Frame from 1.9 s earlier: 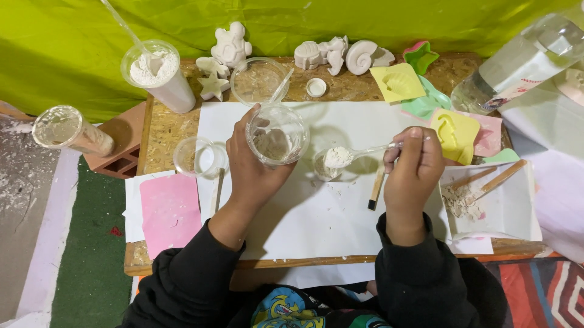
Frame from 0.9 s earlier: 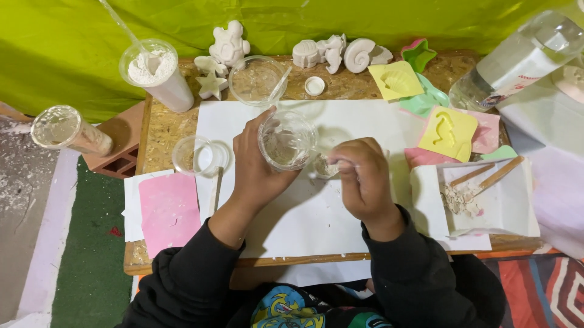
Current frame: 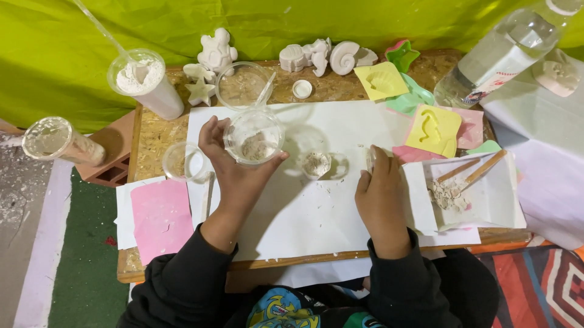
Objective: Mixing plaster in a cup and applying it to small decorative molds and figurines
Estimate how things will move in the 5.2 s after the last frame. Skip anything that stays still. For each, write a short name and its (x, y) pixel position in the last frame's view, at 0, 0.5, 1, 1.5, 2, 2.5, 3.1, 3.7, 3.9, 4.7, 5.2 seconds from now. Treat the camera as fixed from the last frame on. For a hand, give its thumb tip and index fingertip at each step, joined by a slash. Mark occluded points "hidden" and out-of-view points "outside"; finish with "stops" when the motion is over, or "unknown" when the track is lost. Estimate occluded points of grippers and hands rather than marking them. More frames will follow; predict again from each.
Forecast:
black-tipped wooden stirring stick: (370, 162) (461, 190) (419, 209) (385, 206) (388, 196) (398, 204) (399, 201) (400, 206) (394, 209) (404, 204) (402, 204)
white paper box with sticks and plaster scraps: (467, 192) (462, 194) (447, 195) (401, 211) (392, 210) stops
left hand: (283, 154)/(208, 117) (270, 163)/(198, 144) (291, 196)/(257, 199) (381, 210)/(380, 182) (386, 198)/(372, 193) (394, 209)/(377, 204) (393, 205)/(396, 200) (393, 209)/(394, 206) (390, 209)/(380, 214) (389, 206)/(382, 200) (377, 191)/(383, 197)
right hand: (368, 171)/(375, 147) (453, 188)/(465, 165) (412, 216)/(422, 198) (379, 218)/(388, 199) (386, 200)/(389, 188) (401, 204)/(396, 194) (404, 200)/(405, 197) (403, 209)/(402, 205) (405, 208)/(398, 210) (398, 205)/(406, 200) (402, 207)/(411, 202)

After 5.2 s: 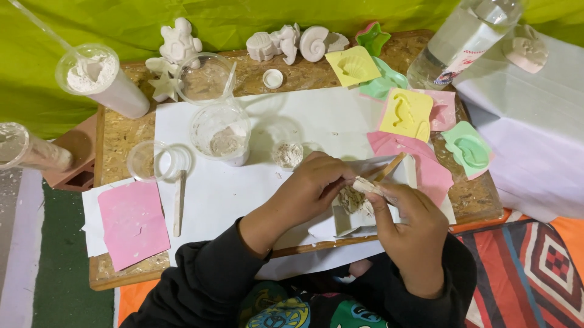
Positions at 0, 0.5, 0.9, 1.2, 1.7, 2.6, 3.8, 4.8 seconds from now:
black-tipped wooden stirring stick: (374, 190) (383, 205) (376, 206) (376, 204) (386, 204) stops
small clear mixing cup: (288, 155) (288, 155) (288, 155) (288, 155) (288, 155) (300, 144) (302, 136) (304, 140)
clear plastic water bottle: (461, 43) (461, 43) (461, 43) (461, 43) (461, 43) (469, 26) (493, 22) (372, 87)
left hand: (347, 179)/(351, 185) (329, 170)/(332, 171) (312, 162)/(294, 118) (307, 172)/(284, 116) (308, 160)/(299, 115) (306, 168)/(284, 103) (315, 152)/(292, 101) (326, 163)/(305, 129)
right hand: (372, 194)/(381, 188) (387, 186)/(390, 186) (370, 190)/(365, 194) (370, 191)/(358, 184) (487, 32)/(531, 20) (422, 45)/(498, 29) (447, 39)/(545, 26) (349, 110)/(380, 66)

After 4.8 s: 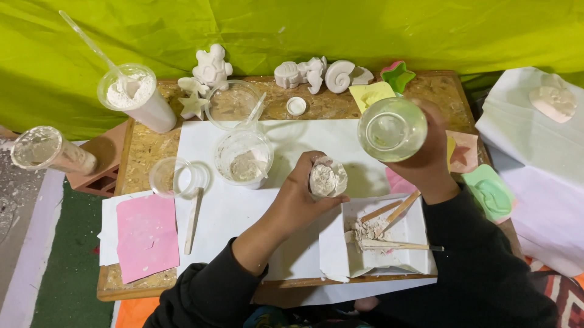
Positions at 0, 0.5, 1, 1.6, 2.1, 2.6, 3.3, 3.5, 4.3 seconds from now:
small clear mixing cup: (327, 179) (317, 175) stops
clear plastic water bottle: (398, 130) (374, 137) (373, 138) (374, 137) (374, 137) (374, 136) (373, 136) (381, 131) (411, 101)
left hand: (345, 200)/(327, 164) (338, 189)/(318, 155) (340, 191)/(320, 157) (339, 190)/(322, 159) (339, 191)/(321, 160) (339, 190)/(321, 159) (340, 192)/(322, 158) (341, 191)/(323, 157) (338, 187)/(319, 155)
right hand: (371, 148)/(406, 110) (371, 136)/(403, 111) (370, 132)/(400, 112) (376, 133)/(405, 112) (373, 136)/(406, 113) (372, 134)/(406, 114) (375, 133)/(404, 113) (380, 131)/(411, 108) (377, 136)/(421, 89)

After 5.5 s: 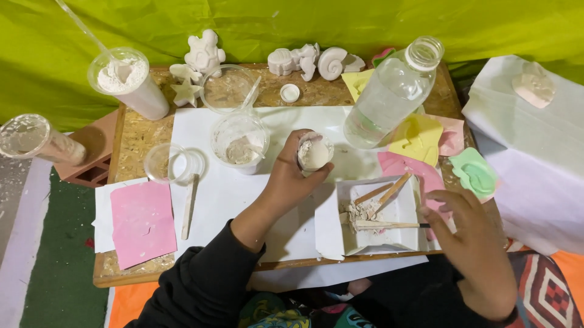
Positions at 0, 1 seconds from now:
black-tipped wooden stirring stick: (392, 225) (426, 230)
right hand: (426, 210)/(427, 197) (455, 232)/(456, 223)

